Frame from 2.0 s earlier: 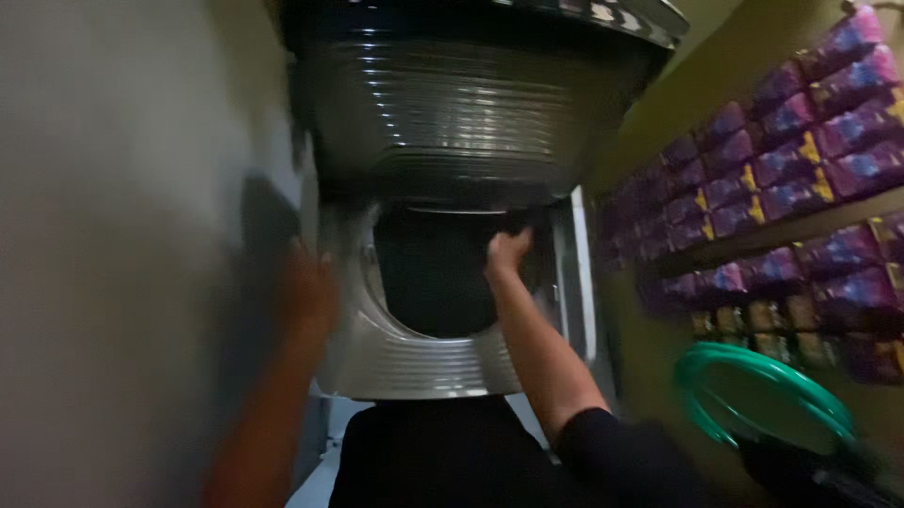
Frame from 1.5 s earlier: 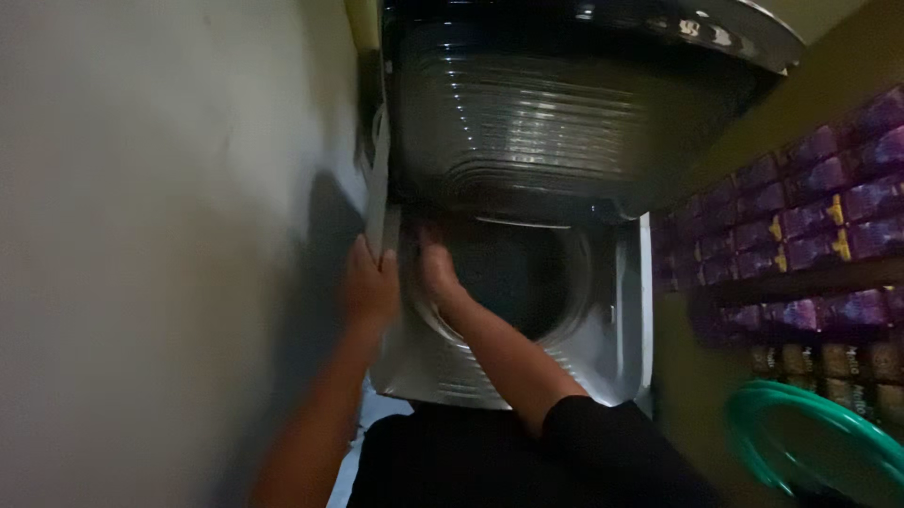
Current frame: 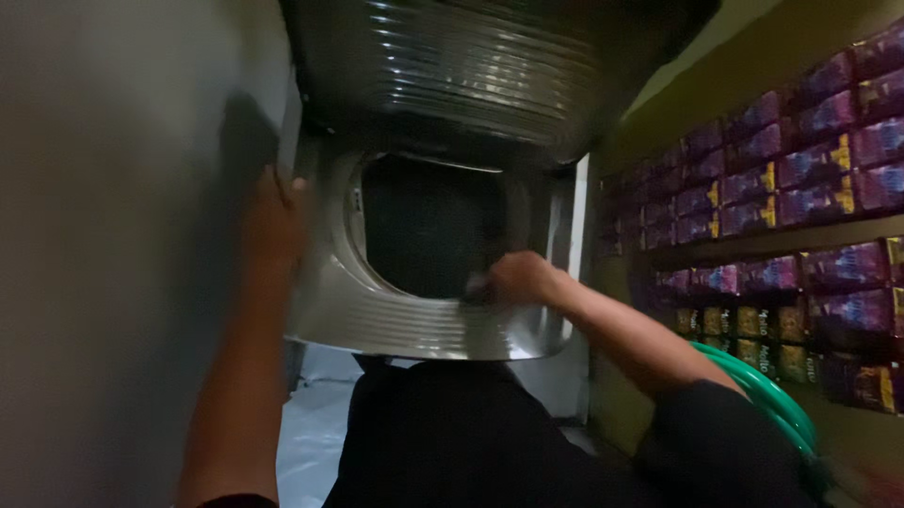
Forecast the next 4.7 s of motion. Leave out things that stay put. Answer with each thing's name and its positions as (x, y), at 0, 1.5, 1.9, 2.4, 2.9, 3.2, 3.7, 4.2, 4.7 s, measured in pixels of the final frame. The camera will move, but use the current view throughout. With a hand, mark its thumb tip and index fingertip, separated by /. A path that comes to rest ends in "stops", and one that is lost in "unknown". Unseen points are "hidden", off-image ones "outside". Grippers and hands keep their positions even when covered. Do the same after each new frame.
dark gray cleaning cloth: (482, 289) (476, 292) (376, 199) (446, 289) (481, 272) (386, 277) (478, 192) (350, 192) (489, 255)
right hand: (491, 294)/(497, 292) (467, 289)/(474, 293) (370, 195)/(362, 201) (447, 283)/(455, 294) (493, 285)/(493, 281) (406, 287)/(399, 291) (467, 196)/(469, 189) (349, 211)/(346, 202) (489, 260)/(483, 261)

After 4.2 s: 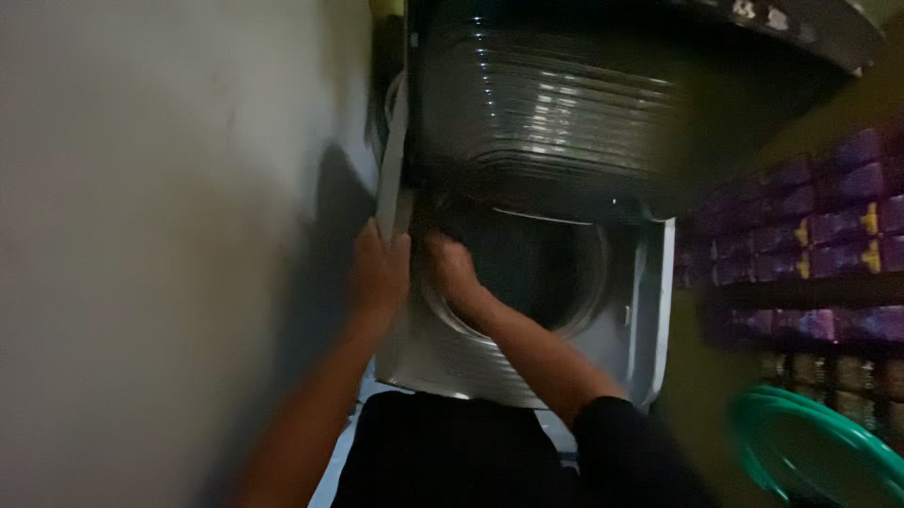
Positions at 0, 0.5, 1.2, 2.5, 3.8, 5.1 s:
dark gray cleaning cloth: (432, 233) (564, 300) (602, 273) (511, 357) (393, 264) (655, 117)
left hand: (401, 236)/(368, 219) (399, 236)/(369, 215) (398, 233)/(374, 214) (400, 237)/(381, 219) (355, 275)/(365, 248) (396, 289)/(370, 261)
right hand: (430, 252)/(427, 242) (565, 306)/(557, 305) (594, 298)/(605, 288) (512, 373)/(510, 354) (403, 286)/(392, 272) (625, 159)/(637, 123)

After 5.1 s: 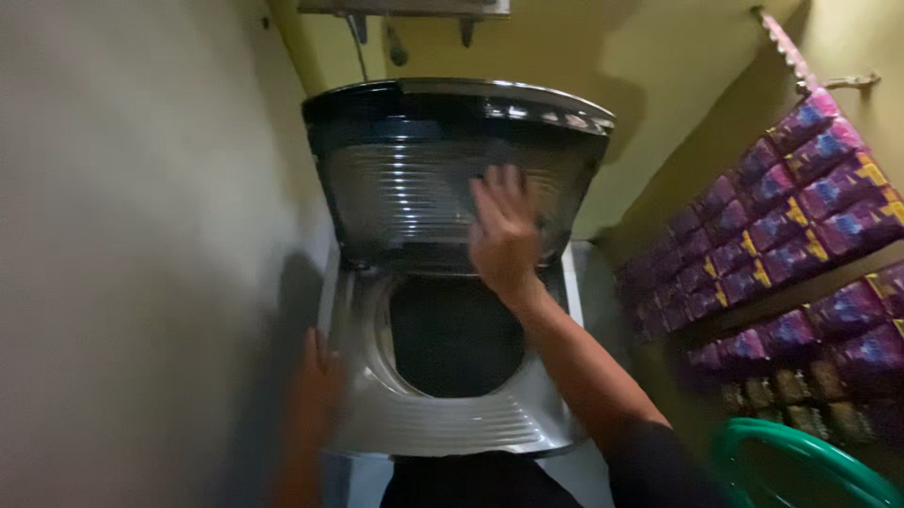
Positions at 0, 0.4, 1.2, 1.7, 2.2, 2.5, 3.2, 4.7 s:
dark gray cleaning cloth: (490, 176) (362, 211) (412, 148) (434, 215) (537, 229) (444, 190) (340, 205) (563, 263)
right hand: (481, 209)/(478, 183) (374, 242)/(353, 220) (430, 187)/(412, 156) (442, 242)/(429, 231) (522, 259)/(530, 235) (447, 219)/(435, 203) (354, 246)/(332, 222) (568, 284)/(556, 269)

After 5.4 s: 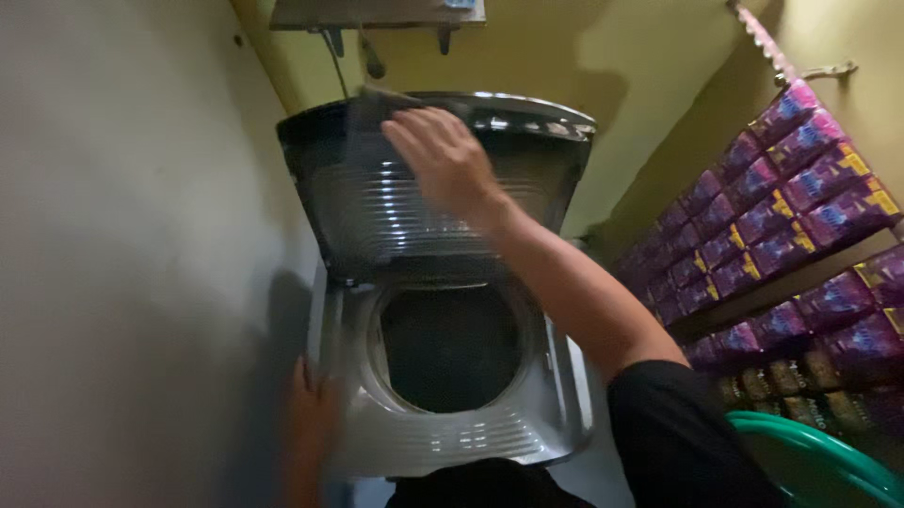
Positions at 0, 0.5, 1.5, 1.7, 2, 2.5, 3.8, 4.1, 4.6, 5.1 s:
dark gray cleaning cloth: (388, 117) (565, 209) (517, 209) (387, 245) (489, 304) (522, 320) (398, 406) (462, 403) (396, 330) (513, 326)
left hand: (329, 378)/(300, 363) (328, 385)/(295, 368) (334, 381)/(305, 368) (336, 379)/(305, 361) (332, 380)/(304, 360) (334, 375)/(307, 354) (330, 357)/(301, 345) (329, 363)/(297, 349) (319, 368)/(296, 353) (321, 364)/(298, 350)
right hand: (415, 144)/(388, 121) (571, 242)/(575, 229) (486, 221)/(505, 196) (375, 269)/(359, 248) (505, 331)/(480, 312) (524, 366)/(529, 354) (418, 422)/(405, 413) (479, 406)/(480, 410) (393, 335)/(391, 336) (507, 369)/(509, 351)

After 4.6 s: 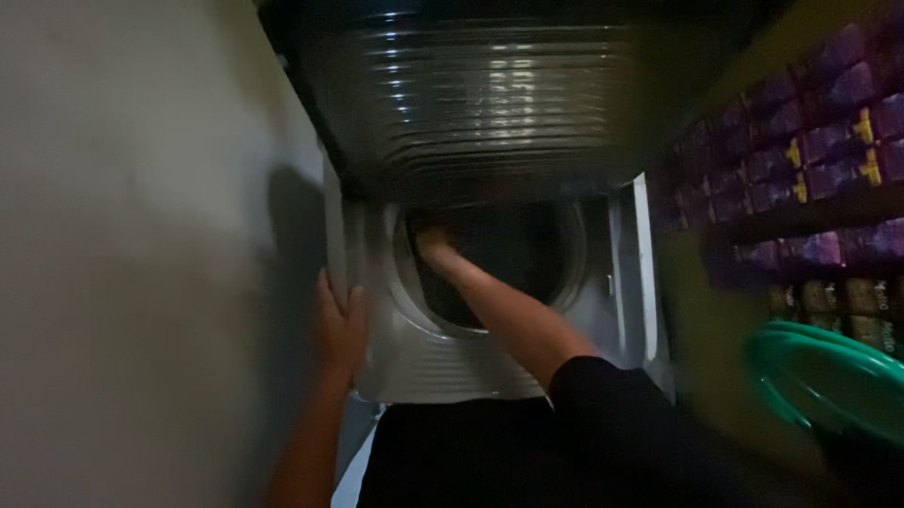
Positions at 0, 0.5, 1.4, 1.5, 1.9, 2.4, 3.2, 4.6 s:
dark gray cleaning cloth: (427, 230) (562, 234) (553, 245) (558, 219) (450, 222) (502, 319) (558, 351) (489, 320)
right hand: (423, 235)/(421, 236) (553, 280)/(555, 261) (540, 272)/(542, 274) (529, 243)/(530, 243) (438, 229)/(440, 222) (513, 323)/(519, 324) (586, 371)/(557, 353) (504, 339)/(487, 326)

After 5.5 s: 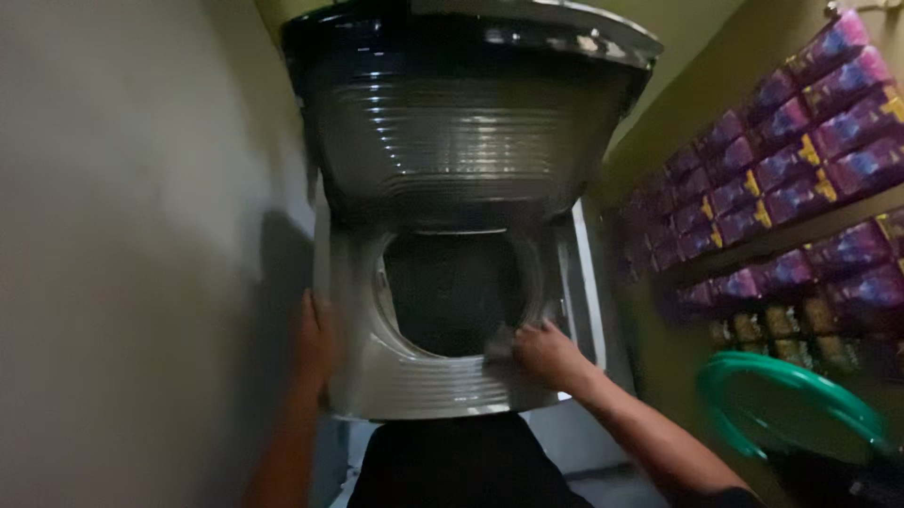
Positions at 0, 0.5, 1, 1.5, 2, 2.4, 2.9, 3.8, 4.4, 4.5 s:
dark gray cleaning cloth: (504, 350) (465, 357) (442, 366) (415, 339) (518, 289) (414, 259) (466, 336) (539, 246) (377, 145) (387, 178)
right hand: (515, 366)/(509, 344) (482, 392)/(460, 363) (469, 382)/(443, 372) (432, 347)/(423, 344) (499, 317)/(507, 315) (397, 278)/(391, 277) (479, 333)/(477, 333) (532, 274)/(545, 258) (380, 176)/(358, 146) (383, 205)/(358, 183)

